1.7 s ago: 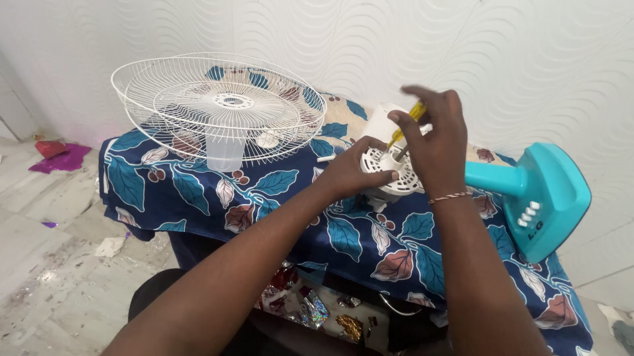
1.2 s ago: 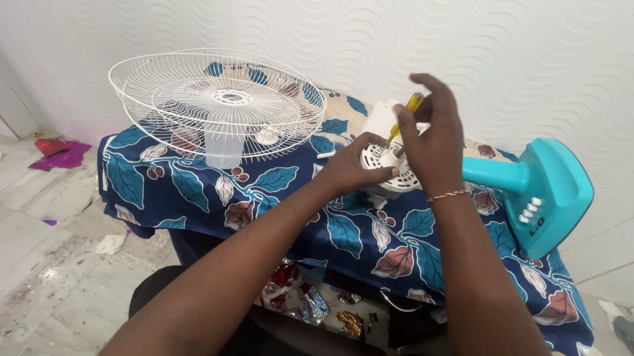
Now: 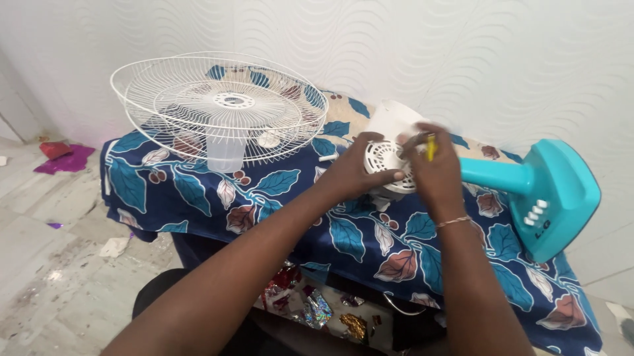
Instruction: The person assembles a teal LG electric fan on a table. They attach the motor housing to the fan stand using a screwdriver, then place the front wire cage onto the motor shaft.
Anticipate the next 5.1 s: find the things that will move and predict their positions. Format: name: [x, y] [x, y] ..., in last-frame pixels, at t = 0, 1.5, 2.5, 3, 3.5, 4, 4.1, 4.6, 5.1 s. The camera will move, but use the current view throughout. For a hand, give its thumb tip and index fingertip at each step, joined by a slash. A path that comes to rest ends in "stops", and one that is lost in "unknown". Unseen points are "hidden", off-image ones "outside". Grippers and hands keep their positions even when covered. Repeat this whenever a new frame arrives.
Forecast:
yellow screwdriver: [431, 149] [432, 226] [435, 172] [427, 165] [420, 158] [437, 171] [439, 142] [427, 176] [427, 190]
fan motor with white vented cover: [390, 163] [399, 211] [399, 191] [396, 192] [397, 189] [396, 185] [395, 185] [393, 181] [391, 180]
left hand: [400, 178]/[378, 140] [418, 191]/[413, 184] [399, 152]/[403, 154] [393, 152]/[397, 157] [391, 150]/[394, 155] [391, 149]/[395, 155] [391, 148]/[395, 155] [389, 147]/[394, 151] [388, 138]/[383, 110]
right hand: [415, 138]/[424, 130] [407, 213]/[411, 205] [411, 169]/[412, 166] [401, 168]/[404, 169] [399, 172]/[402, 170] [415, 145]/[410, 138] [433, 121]/[426, 104] [408, 180]/[419, 154] [404, 174]/[409, 172]

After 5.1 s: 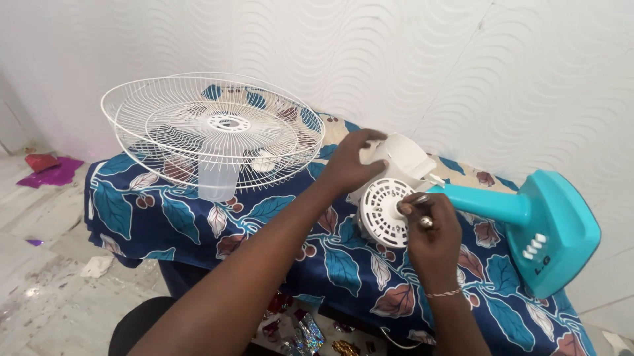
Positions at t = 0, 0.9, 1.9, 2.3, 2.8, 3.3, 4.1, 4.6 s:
yellow screwdriver: [426, 222] [505, 95] [433, 129] [428, 126] [426, 169] [432, 165] stops
fan motor with white vented cover: [390, 211] [448, 129] [399, 150] [396, 151] [396, 150] [392, 152] [404, 154] [404, 154]
white plastic motor housing: [398, 162] [387, 171] [384, 182] stops
left hand: [387, 164]/[383, 136] [390, 192]/[382, 134] [406, 183]/[383, 130] [401, 182]/[391, 138] [390, 175]/[382, 137] [393, 172]/[381, 121] [409, 128]/[403, 136] [409, 131]/[403, 138]
right hand: [403, 204]/[408, 203] [485, 100]/[488, 97] [414, 133]/[414, 130] [411, 134]/[408, 136] [410, 180]/[427, 155] [409, 182]/[419, 155] [411, 179]/[412, 161] [410, 177]/[415, 158]

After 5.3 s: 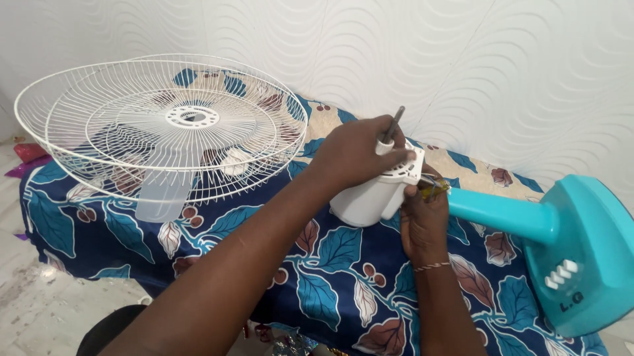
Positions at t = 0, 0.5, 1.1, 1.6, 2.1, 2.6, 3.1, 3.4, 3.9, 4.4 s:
yellow screwdriver: [433, 190] [441, 204] [407, 229] [414, 250] stops
teal LG fan stand: [559, 229] [559, 229] [559, 229] [568, 239] [578, 237] [587, 242] [564, 204] [564, 205] [567, 216] [579, 226]
left hand: [415, 156]/[397, 144] [408, 191]/[396, 144] [403, 184]/[391, 140] [397, 185]/[386, 141] [396, 188]/[385, 144] [394, 185]/[384, 140] [398, 193]/[390, 146] [393, 195]/[386, 147] stops
right hand: [410, 186]/[417, 166] [460, 193]/[451, 174] [400, 218]/[409, 209] [458, 212]/[463, 214] [468, 206]/[473, 197] [506, 211]/[487, 190] [511, 213]/[467, 181] [516, 210]/[465, 178] [495, 199]/[475, 180] [495, 197]/[477, 184]

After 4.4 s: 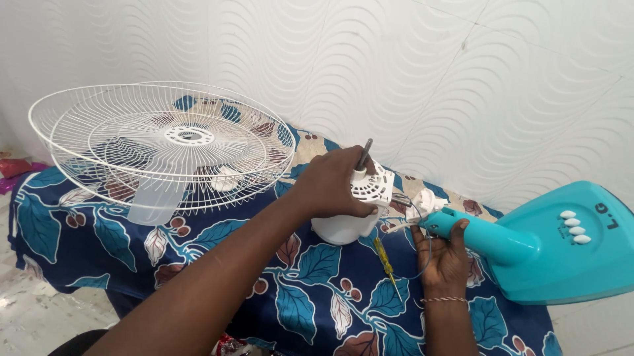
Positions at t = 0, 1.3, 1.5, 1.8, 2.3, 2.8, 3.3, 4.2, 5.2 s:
fan motor with white vented cover: [369, 184] [374, 186] [367, 183] [382, 181] [396, 184] [374, 172] [351, 164] [350, 167] [357, 173]
white plastic motor housing: [344, 221] [346, 221] [344, 219] [354, 225] [366, 224] [364, 227] [357, 216] [359, 218] [332, 195]
teal LG fan stand: [533, 247] [538, 254] [540, 256] [541, 256] [542, 254] [551, 258] [559, 263] [555, 264] [549, 256]
left hand: [373, 212]/[367, 173] [377, 214]/[370, 173] [373, 210]/[364, 169] [383, 204]/[377, 123] [399, 203]/[384, 129] [421, 218]/[423, 195] [408, 191]/[399, 180] [412, 186]/[405, 178] [410, 171]/[413, 153]
right hand: [462, 221]/[449, 211] [470, 223]/[454, 210] [468, 223]/[456, 211] [465, 221]/[454, 211] [459, 220]/[453, 207] [466, 220]/[460, 207] [475, 223]/[465, 209] [477, 226]/[463, 208] [471, 223]/[460, 211]

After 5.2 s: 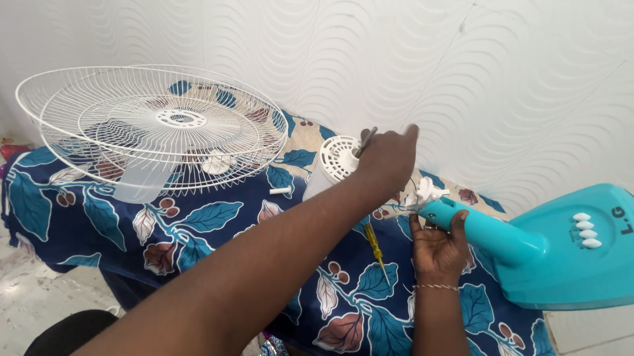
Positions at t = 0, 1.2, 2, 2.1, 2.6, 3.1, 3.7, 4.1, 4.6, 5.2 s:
teal LG fan stand: [540, 248] [541, 251] [542, 246] [542, 247] [542, 249] [536, 246] [538, 245] [534, 243] [536, 247] [525, 243]
left hand: [403, 159]/[408, 141] [401, 180]/[393, 181] [448, 186]/[434, 196] [446, 207]/[433, 209] [399, 205]/[396, 203] [393, 216]/[385, 217] [400, 214]/[401, 209] [408, 208]/[409, 199] [415, 180]/[421, 166] [400, 199]/[408, 182]
right hand: [463, 214]/[453, 202] [473, 218]/[457, 203] [473, 217]/[457, 199] [473, 218]/[457, 200] [473, 218]/[456, 198] [467, 217]/[450, 202] [467, 216]/[451, 197] [469, 212]/[449, 198] [464, 217]/[446, 198] [451, 215]/[441, 202]

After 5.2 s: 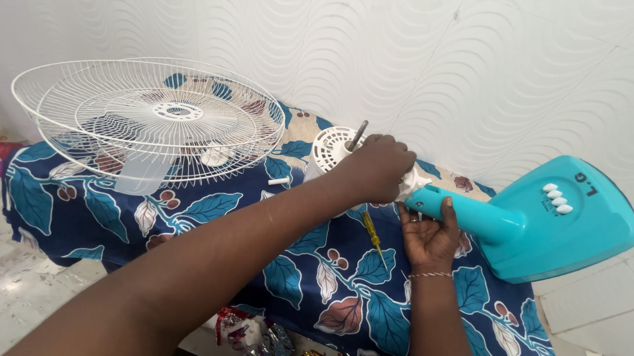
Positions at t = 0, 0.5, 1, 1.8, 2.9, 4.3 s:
fan motor with white vented cover: [340, 148] [340, 149] [339, 148] [343, 152] hidden [355, 153]
white plastic motor housing: [318, 172] [316, 172] [315, 171] [318, 175] [334, 194] [334, 194]
teal LG fan stand: [519, 225] [521, 227] [518, 226] [506, 222] [505, 224] [497, 221]
left hand: [396, 187]/[404, 170] [399, 180]/[403, 167] [395, 175]/[405, 163] [398, 162]/[415, 159] [381, 167]/[404, 151] [408, 185]/[411, 183]
right hand: [446, 201]/[437, 188] [445, 204]/[436, 189] [443, 205]/[435, 192] [426, 205]/[417, 194] [457, 207]/[444, 202] [454, 206]/[438, 196]

